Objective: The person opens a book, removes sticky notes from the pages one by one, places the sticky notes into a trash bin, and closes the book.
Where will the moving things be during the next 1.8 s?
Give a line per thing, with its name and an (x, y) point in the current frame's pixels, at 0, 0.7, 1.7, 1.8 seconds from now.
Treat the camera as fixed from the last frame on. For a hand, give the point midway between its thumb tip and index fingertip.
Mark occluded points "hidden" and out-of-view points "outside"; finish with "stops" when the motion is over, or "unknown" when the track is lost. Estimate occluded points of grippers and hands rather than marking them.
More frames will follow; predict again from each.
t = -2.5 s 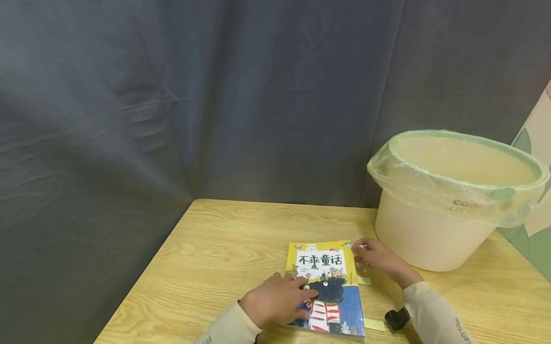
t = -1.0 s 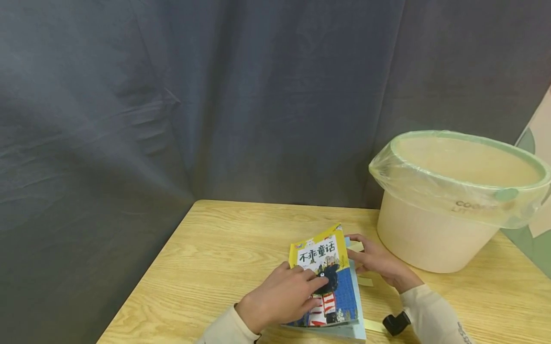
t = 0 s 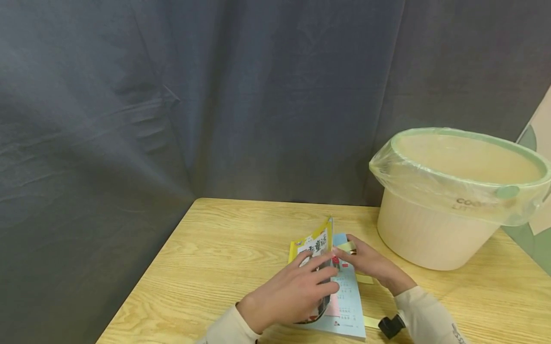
children's picture book: (326, 283) (311, 279) (299, 279) (299, 278)
left hand: (332, 294) (296, 254) (297, 276) (295, 277)
right hand: (341, 243) (349, 246) (354, 238) (353, 238)

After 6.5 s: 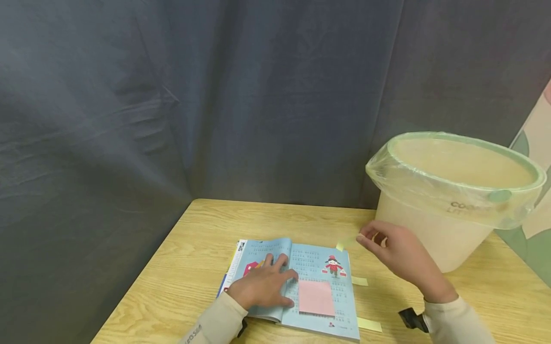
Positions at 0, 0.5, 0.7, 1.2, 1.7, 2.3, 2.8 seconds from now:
yellow sticky note strip: (346, 243) (376, 209) (405, 196) (485, 172) (494, 174) hidden hidden
right hand: (364, 241) (398, 215) (428, 201) (505, 188) (502, 176) (495, 175) unknown

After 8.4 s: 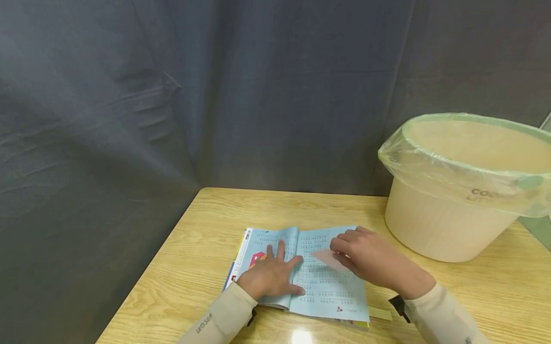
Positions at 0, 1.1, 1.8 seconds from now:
pink square sticky note: (330, 259) (338, 244) (350, 216)
right hand: (342, 256) (355, 245) (373, 219)

